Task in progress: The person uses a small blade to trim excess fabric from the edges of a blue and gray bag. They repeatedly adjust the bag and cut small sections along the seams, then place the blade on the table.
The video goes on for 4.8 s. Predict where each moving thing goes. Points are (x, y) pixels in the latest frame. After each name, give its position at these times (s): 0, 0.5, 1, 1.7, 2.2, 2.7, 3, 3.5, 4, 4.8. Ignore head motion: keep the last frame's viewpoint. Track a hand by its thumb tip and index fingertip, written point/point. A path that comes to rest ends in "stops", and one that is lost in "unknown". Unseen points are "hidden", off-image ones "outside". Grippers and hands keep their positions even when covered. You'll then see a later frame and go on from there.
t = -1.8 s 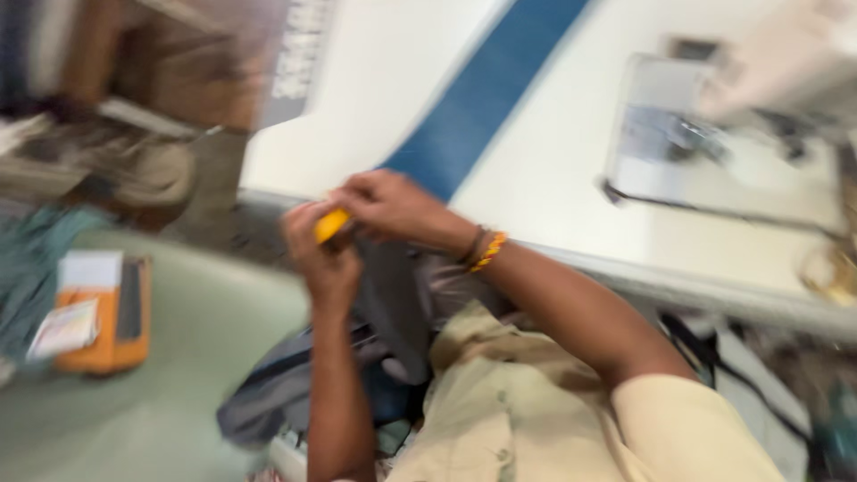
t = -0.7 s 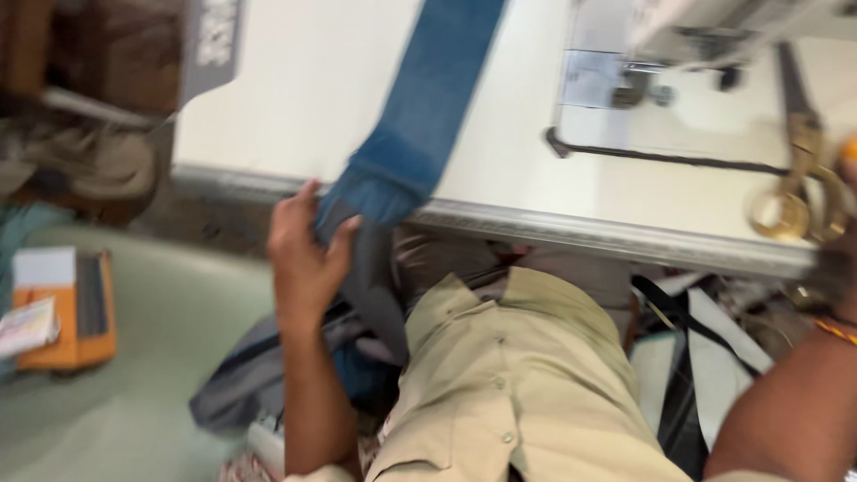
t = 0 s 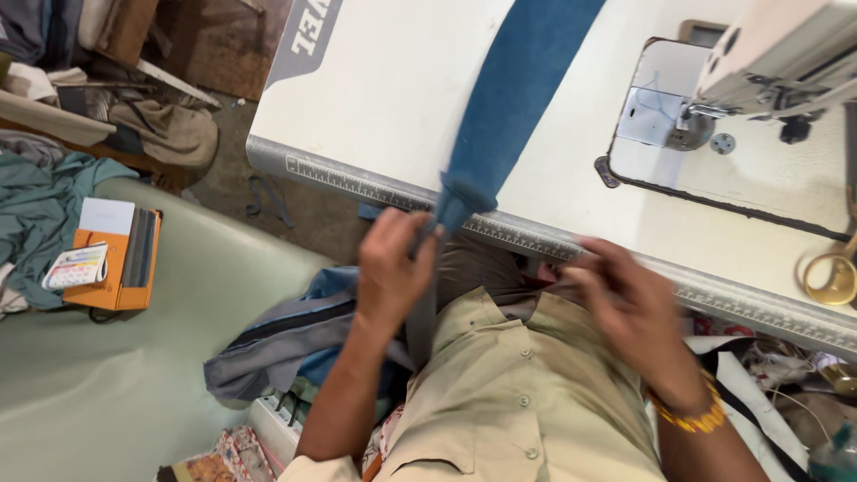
blue and gray zippered bag panel: (455, 209) (537, 257) (540, 252) (558, 268) (556, 279) (553, 267) (557, 266) (556, 269) (560, 283) (543, 270)
left hand: (436, 232)/(429, 221) (548, 301)/(557, 284) (525, 296)/(525, 260) (544, 300)/(554, 265) (542, 289)/(549, 279) (554, 306)/(557, 287) (555, 308)/(558, 294) (553, 305)/(554, 293) (549, 297)/(547, 293) (514, 261)/(518, 262)
right hand: (587, 275)/(593, 241) (582, 256)/(608, 222) (567, 262)/(582, 228) (599, 295)/(581, 294) (586, 317)/(579, 311) (565, 306)/(564, 282) (586, 299)/(582, 291) (576, 294)/(581, 290) (635, 274)/(628, 277) (803, 281)/(834, 264)

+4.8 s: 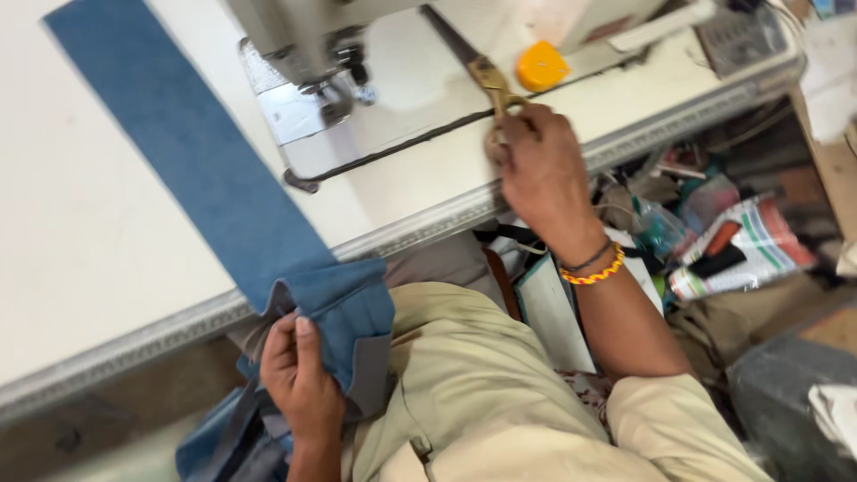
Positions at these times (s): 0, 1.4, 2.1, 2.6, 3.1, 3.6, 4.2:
blue and gray zippered bag panel: (337, 303) (345, 276) (359, 286) stops
left hand: (304, 322)/(311, 317) (353, 290)/(311, 268) (372, 322)/(357, 297) (371, 326)/(357, 304) (372, 325)/(359, 302) (370, 324)/(360, 304) (374, 325)/(366, 314)

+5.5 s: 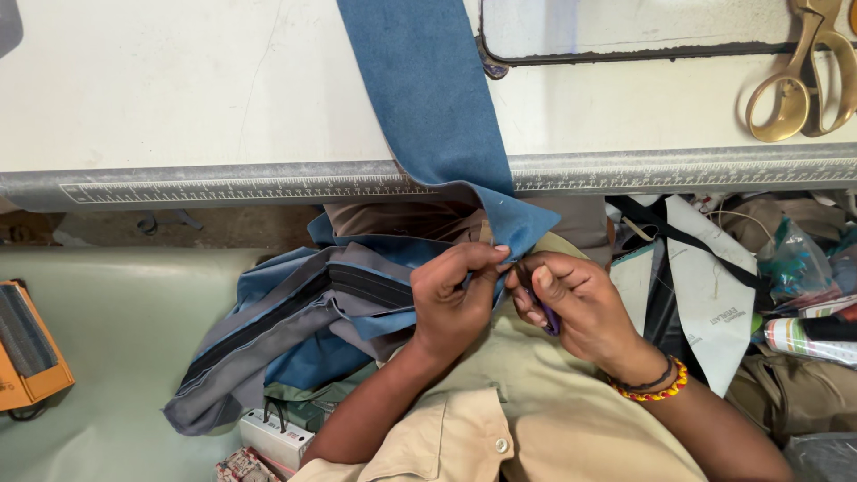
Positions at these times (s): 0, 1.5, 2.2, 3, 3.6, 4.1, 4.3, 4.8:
blue and gray zippered bag panel: (498, 228) (512, 234) (515, 233) (504, 235) (516, 242) (515, 242) (517, 242) (522, 238)
left hand: (496, 256)/(499, 252) (498, 260)/(485, 225) (496, 263)/(481, 247) (508, 266)/(510, 256) (499, 269)/(504, 259) (503, 266)/(506, 256) (504, 266)/(507, 257) (514, 270)/(518, 251)
right hand: (544, 273)/(516, 287) (529, 289)/(509, 296) (530, 287)/(509, 292) (527, 285)/(518, 288) (543, 297)/(526, 296) (533, 295)/(521, 302) stops

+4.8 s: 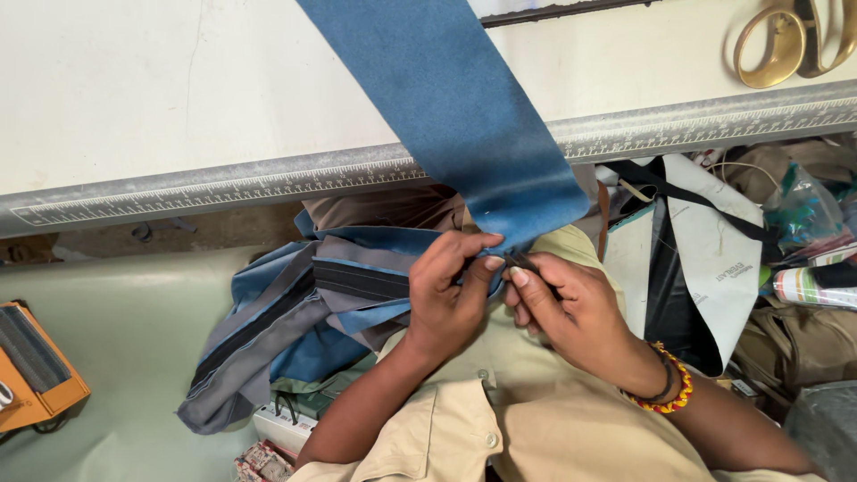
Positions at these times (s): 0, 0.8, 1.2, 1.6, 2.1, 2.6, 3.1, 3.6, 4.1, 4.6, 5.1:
purple-handled thread snips: (530, 270) (532, 266) (532, 266) (530, 264) (670, 215) (536, 264) (532, 265) (537, 265) (561, 266) (537, 261) (536, 261)
left hand: (495, 257)/(497, 237) (492, 251)/(493, 240) (493, 250)/(494, 238) (493, 251)/(494, 239) (481, 252)/(483, 245) (490, 255)/(492, 232) (493, 257)/(491, 234) (497, 256)/(495, 238) (491, 258)/(480, 233) (492, 251)/(483, 234) (495, 255)/(485, 238)
right hand: (519, 277)/(509, 283) (523, 275)/(507, 285) (521, 274)/(508, 286) (521, 272)/(509, 285) (670, 209)/(641, 219) (524, 272)/(518, 286) (522, 275)/(520, 289) (528, 272)/(521, 285) (552, 262)/(537, 266) (523, 269)/(521, 283) (525, 269)/(529, 288)

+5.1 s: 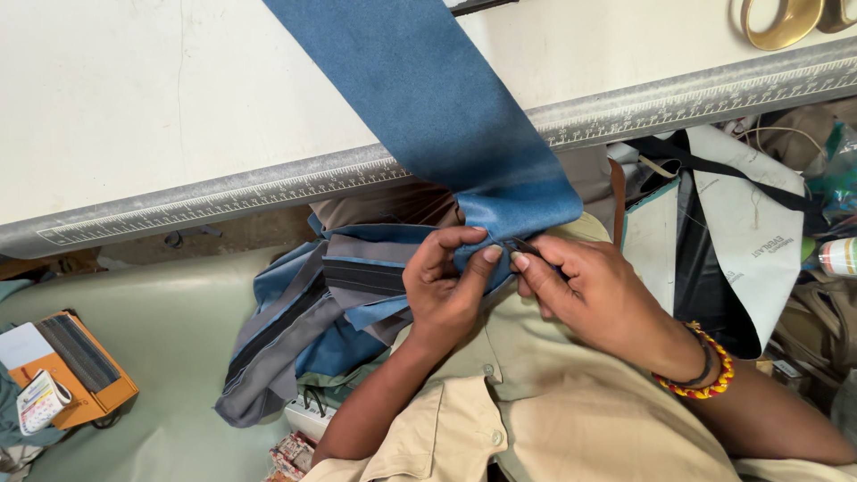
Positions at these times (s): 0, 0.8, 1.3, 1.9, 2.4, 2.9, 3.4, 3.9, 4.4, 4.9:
blue and gray zippered bag panel: (495, 222) (494, 220) (495, 221) (498, 220) (496, 220) (496, 224) (493, 227) (479, 250) (467, 250) (470, 255)
purple-handled thread snips: (534, 256) (534, 255) (535, 257) (533, 256) (539, 250) (538, 253) (613, 239) (582, 241) (600, 280) (551, 303)
left hand: (491, 252)/(480, 236) (485, 250)/(482, 226) (490, 252)/(485, 225) (492, 251)/(488, 226) (490, 252)/(484, 229) (488, 249)/(482, 234) (499, 261)/(495, 248) (516, 304)/(514, 273) (502, 294)/(492, 268) (501, 301)/(495, 265)
right hand: (523, 266)/(529, 285) (517, 264)/(520, 275) (521, 266)/(524, 274) (518, 266)/(531, 268) (544, 240)/(542, 250) (523, 264)/(524, 275) (563, 237)/(585, 219) (530, 242)/(564, 215) (584, 269)/(562, 260) (539, 316)/(534, 322)

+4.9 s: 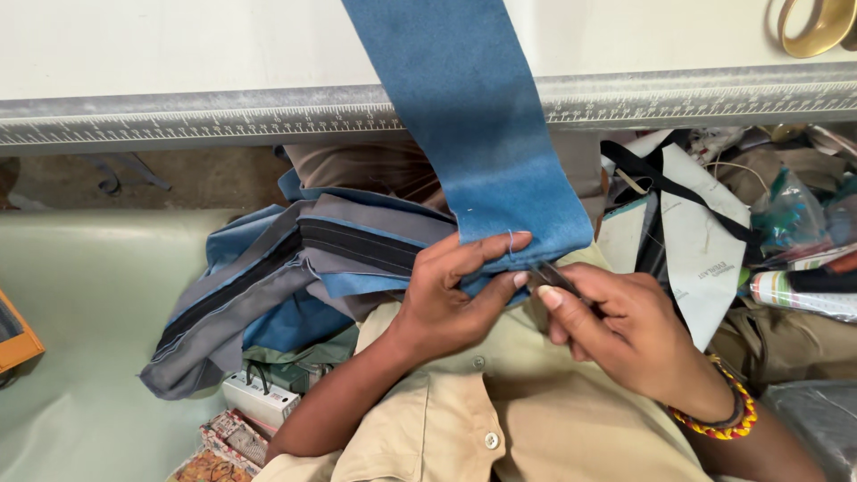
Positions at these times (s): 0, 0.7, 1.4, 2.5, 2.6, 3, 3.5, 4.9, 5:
right hand: (553, 297)/(543, 303) (540, 295)/(533, 308) (547, 292)/(535, 300) (537, 287)/(532, 289) (535, 285)/(534, 281) (581, 261)/(571, 256) (543, 280)/(536, 289) (543, 278)/(539, 296) (542, 278)/(538, 296)

